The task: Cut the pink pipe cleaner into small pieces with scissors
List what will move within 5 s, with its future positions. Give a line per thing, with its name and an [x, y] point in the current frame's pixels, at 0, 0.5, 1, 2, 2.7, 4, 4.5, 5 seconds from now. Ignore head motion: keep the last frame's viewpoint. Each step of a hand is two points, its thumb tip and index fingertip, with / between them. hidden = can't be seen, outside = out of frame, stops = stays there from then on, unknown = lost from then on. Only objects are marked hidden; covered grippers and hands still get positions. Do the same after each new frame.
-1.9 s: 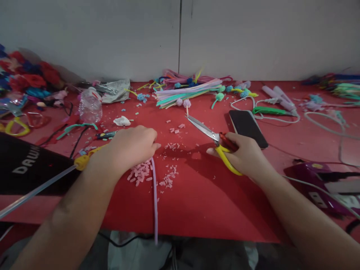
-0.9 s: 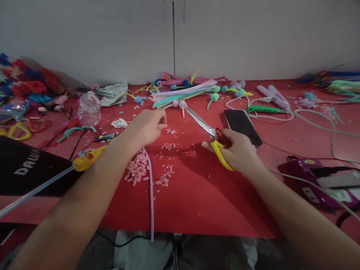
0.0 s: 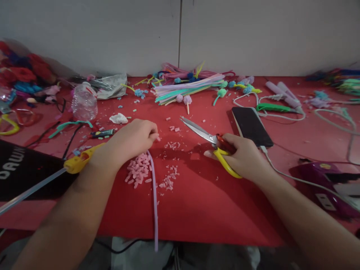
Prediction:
short pink pipe cleaner piece: [158, 139] [159, 138] [156, 140] [169, 131] [173, 129] stops
left hand: [157, 136]/[154, 141] [157, 138]/[156, 141] [154, 139]/[156, 142] [168, 132]/[169, 137] [168, 129]/[170, 133] stops

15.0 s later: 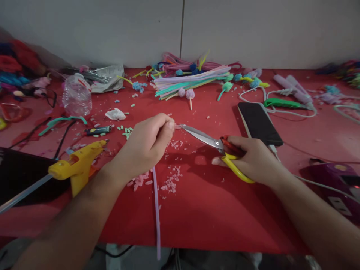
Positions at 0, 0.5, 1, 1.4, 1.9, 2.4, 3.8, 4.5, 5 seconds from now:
short pink pipe cleaner piece: hidden hidden hidden hidden hidden hidden hidden [156, 138] [172, 131]
left hand: [172, 122]/[169, 137] [173, 123]/[169, 138] [172, 122]/[167, 138] [174, 124]/[167, 139] [173, 122]/[164, 140] [175, 123]/[166, 141] [136, 151]/[133, 159] [152, 137]/[150, 140] [170, 133]/[171, 133]

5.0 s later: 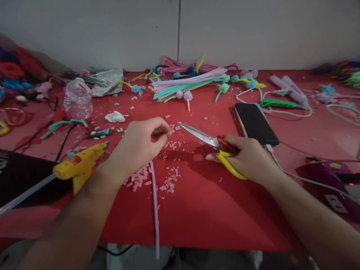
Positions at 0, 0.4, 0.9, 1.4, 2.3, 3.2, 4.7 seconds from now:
short pink pipe cleaner piece: [170, 133] [172, 129] [174, 126] stops
left hand: [168, 135]/[169, 135] [170, 130]/[172, 132] [170, 126]/[169, 129] [170, 127]/[170, 130] stops

